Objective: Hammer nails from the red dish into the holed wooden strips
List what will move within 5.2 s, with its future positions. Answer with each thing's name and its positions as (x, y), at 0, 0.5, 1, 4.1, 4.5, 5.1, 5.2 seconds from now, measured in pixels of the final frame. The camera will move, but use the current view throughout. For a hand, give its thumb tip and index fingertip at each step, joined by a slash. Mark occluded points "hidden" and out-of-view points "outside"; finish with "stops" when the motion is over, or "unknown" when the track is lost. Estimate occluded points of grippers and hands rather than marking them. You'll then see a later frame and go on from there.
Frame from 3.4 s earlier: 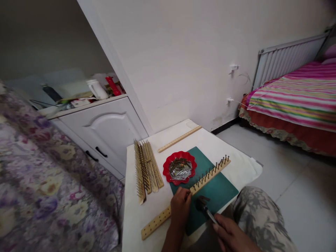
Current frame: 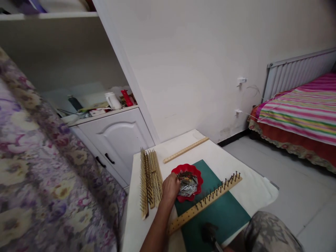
metal nail: (178, 176) (178, 203) (188, 205) hidden hidden hidden hidden
metal nail: hidden hidden hidden (182, 186) (187, 204) (194, 226) (194, 229)
left hand: (176, 180)/(177, 181) (182, 209)/(180, 208) (190, 209)/(190, 211) (183, 189)/(183, 190) (188, 207)/(187, 205) (193, 227)/(192, 227) (194, 233)/(194, 231)

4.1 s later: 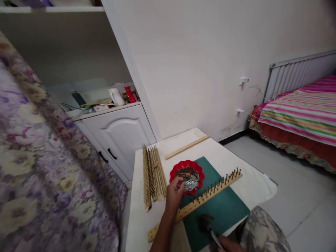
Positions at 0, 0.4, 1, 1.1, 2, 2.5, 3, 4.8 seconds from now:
claw hammer: hidden (211, 230) (211, 232) (211, 232) (212, 231) (211, 231) (203, 206) hidden
metal nail: (184, 180) (189, 196) (196, 216) (196, 219) (192, 203) (194, 202) (194, 202) hidden
left hand: (185, 182)/(185, 183) (191, 198)/(189, 197) (195, 217)/(194, 218) (195, 223)/(195, 221) (194, 204)/(195, 205) (194, 203)/(196, 205) (194, 204)/(196, 209) (187, 171)/(188, 173)

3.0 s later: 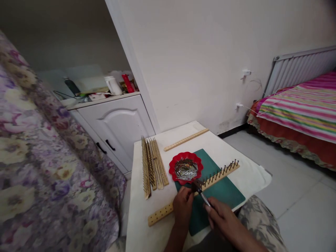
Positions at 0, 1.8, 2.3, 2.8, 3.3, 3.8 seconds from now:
claw hammer: (201, 194) hidden hidden (208, 218) (209, 217) (201, 207)
metal nail: hidden hidden (182, 167) (185, 194) stops
left hand: (192, 193)/(194, 197) (185, 162)/(187, 165) (180, 168)/(184, 168) (183, 197)/(186, 197) (185, 195)/(187, 196) (187, 194)/(188, 197)

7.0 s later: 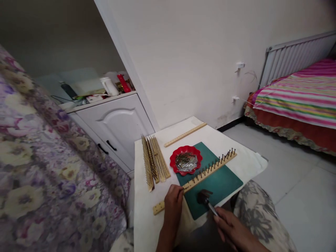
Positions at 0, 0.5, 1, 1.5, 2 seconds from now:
claw hammer: (208, 203) (208, 203) (208, 204) (199, 189) (194, 186)
metal nail: (185, 188) (188, 183) stops
left hand: (183, 190)/(186, 191) (186, 186)/(188, 189) stops
right hand: (211, 214)/(215, 224) (212, 214)/(214, 223) (211, 215)/(212, 223) (203, 199)/(208, 209) (197, 195)/(201, 203)

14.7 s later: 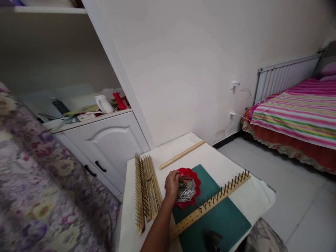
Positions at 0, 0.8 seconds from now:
left hand: (178, 175)/(181, 174) (192, 209)/(196, 208)

